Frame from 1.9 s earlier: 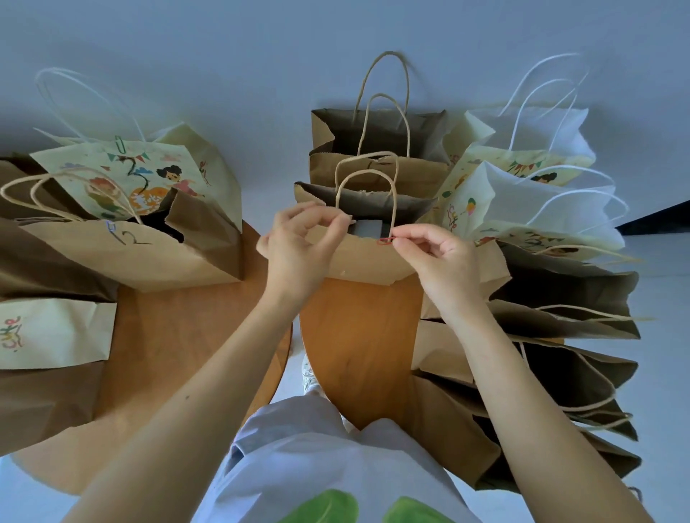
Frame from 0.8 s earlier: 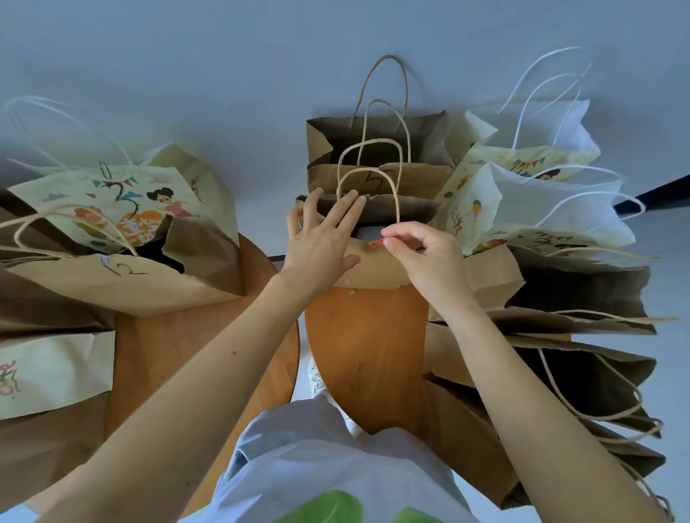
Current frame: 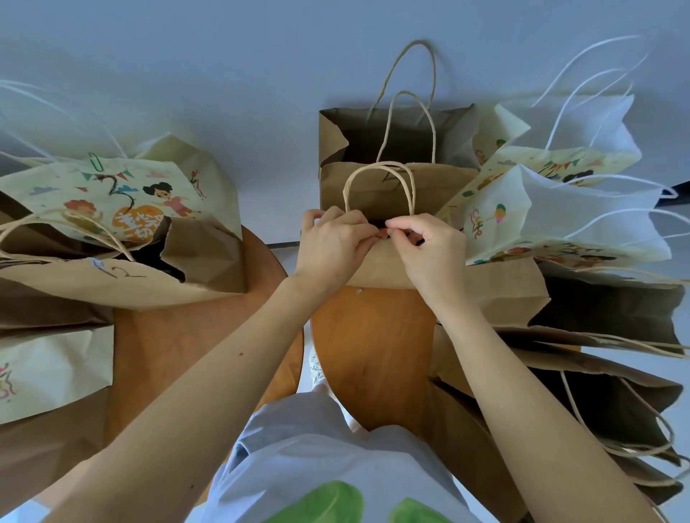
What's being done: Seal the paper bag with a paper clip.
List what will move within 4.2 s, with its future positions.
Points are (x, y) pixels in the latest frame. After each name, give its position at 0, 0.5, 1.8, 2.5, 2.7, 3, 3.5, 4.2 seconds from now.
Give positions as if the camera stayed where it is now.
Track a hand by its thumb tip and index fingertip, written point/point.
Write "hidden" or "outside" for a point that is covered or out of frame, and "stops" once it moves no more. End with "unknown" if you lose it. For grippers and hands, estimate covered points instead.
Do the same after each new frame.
plain brown paper bag: (377, 259) (379, 262) (371, 263) (377, 264) (378, 273) (346, 332) (222, 449) (105, 389)
red paper clip: (383, 232) (382, 235) hidden (375, 244) stops
left hand: (374, 230)/(371, 237) (368, 233)/(370, 241) (364, 233)/(368, 236) (337, 241)/(337, 239) (337, 244)/(339, 240) (291, 307)/(292, 305) (141, 427)/(148, 418) (35, 374)/(57, 360)
right hand: (395, 225)/(388, 219) (390, 228)/(384, 222) (374, 232)/(371, 215) (420, 275)/(427, 227) (430, 267)/(432, 246) (402, 302)/(410, 304) (274, 394)/(282, 373) (164, 359)/(173, 351)

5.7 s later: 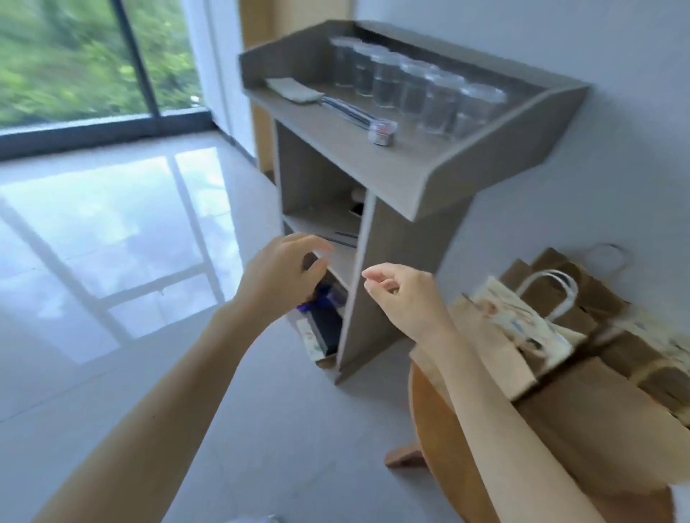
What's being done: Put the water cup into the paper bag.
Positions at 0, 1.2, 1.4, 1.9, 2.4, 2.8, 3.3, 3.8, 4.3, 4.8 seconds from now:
lidded plastic water cup: (477, 111) (477, 111) (477, 111) (477, 111) (462, 112) (434, 108) (371, 149) (405, 407) outside outside
left hand: (323, 255)/(331, 245) (318, 75)/(325, 74) (376, 71)/(386, 69) (431, 69)/(440, 67) (420, 75)/(430, 71) (414, 80)/(425, 75) (362, 113)/(377, 108) (406, 321)/(430, 328) outside outside
right hand: (368, 281)/(361, 275) (346, 91)/(345, 89) (402, 90)/(402, 87) (454, 102)/(482, 83) (449, 101)/(467, 88) (420, 97)/(439, 80) (354, 130)/(381, 113) (377, 372)/(429, 375) outside outside

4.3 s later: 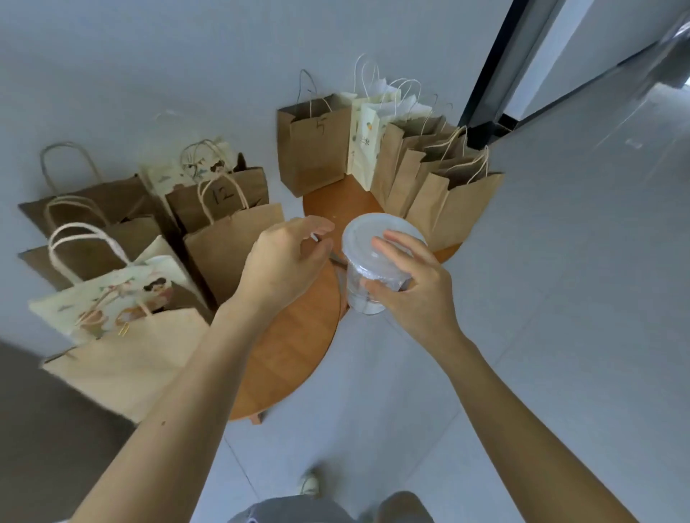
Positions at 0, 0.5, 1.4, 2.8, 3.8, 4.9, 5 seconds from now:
lidded plastic water cup: (377, 261) (415, 145) (358, 59) (310, 111) (310, 143) (325, 120) (325, 120)
brown paper bag marked 5: (315, 143) (315, 143) (315, 143) (312, 145) (318, 159) (310, 164) (310, 164)
left hand: (325, 237)/(331, 224) (378, 139)/(377, 134) (305, 106)/(301, 104) (322, 127)/(282, 102) (324, 131)/(285, 108) (316, 97)/(301, 85) (328, 94)/(313, 80)
right hand: (365, 275)/(374, 240) (408, 159)/(411, 133) (355, 66)/(358, 52) (317, 125)/(312, 113) (318, 155)/(312, 147) (357, 102)/(352, 103) (364, 97)/(359, 99)

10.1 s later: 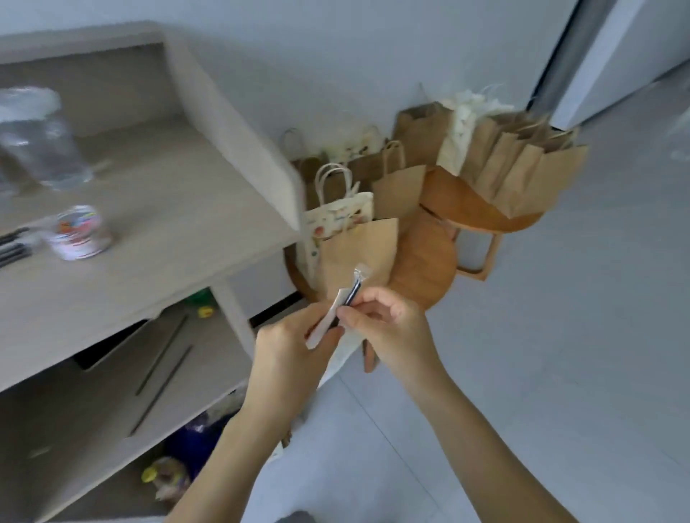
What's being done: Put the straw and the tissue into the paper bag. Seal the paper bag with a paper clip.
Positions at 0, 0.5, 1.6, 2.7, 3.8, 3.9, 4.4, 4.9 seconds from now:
wrapped black straw: (347, 300) (508, 204) (487, 98) (440, 91) hidden hidden hidden hidden
white tissue: (334, 332) (514, 203) (498, 88) (444, 85) hidden hidden hidden hidden
left hand: (335, 328)/(336, 324) (501, 209)/(508, 202) (466, 106)/(461, 105) (430, 125)/(403, 110) (446, 103)/(438, 102) (453, 114)/(443, 114) (490, 196)/(473, 193) (380, 301)/(354, 299)
right hand: (333, 310)/(339, 308) (508, 197)/(507, 200) (497, 87)/(491, 90) (448, 82)/(441, 86) (457, 96)/(450, 92) (457, 106)/(449, 103) (470, 184)/(469, 181) (363, 264)/(348, 267)

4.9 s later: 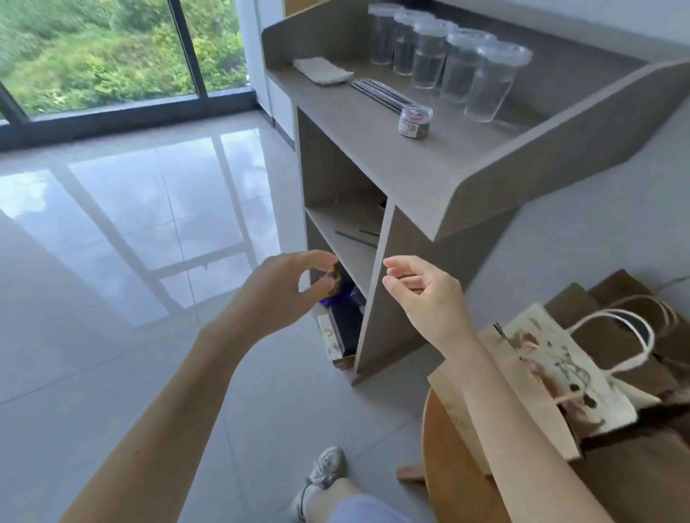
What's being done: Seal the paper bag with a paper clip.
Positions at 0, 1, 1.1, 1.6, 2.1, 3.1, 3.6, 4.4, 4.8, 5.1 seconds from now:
red paper clip: hidden hidden hidden hidden (422, 104) (390, 266) outside hidden hidden outside
left hand: (331, 276)/(338, 256) (384, 88)/(399, 95) (390, 86)/(407, 93) (404, 94)/(419, 93) (397, 87)/(415, 95) (370, 219)/(402, 238) outside unknown
right hand: (384, 275)/(381, 261) (411, 117)/(414, 107) (418, 114)/(420, 106) (417, 112)/(417, 116) (426, 105)/(420, 101) (392, 276)/(377, 268) outside unknown

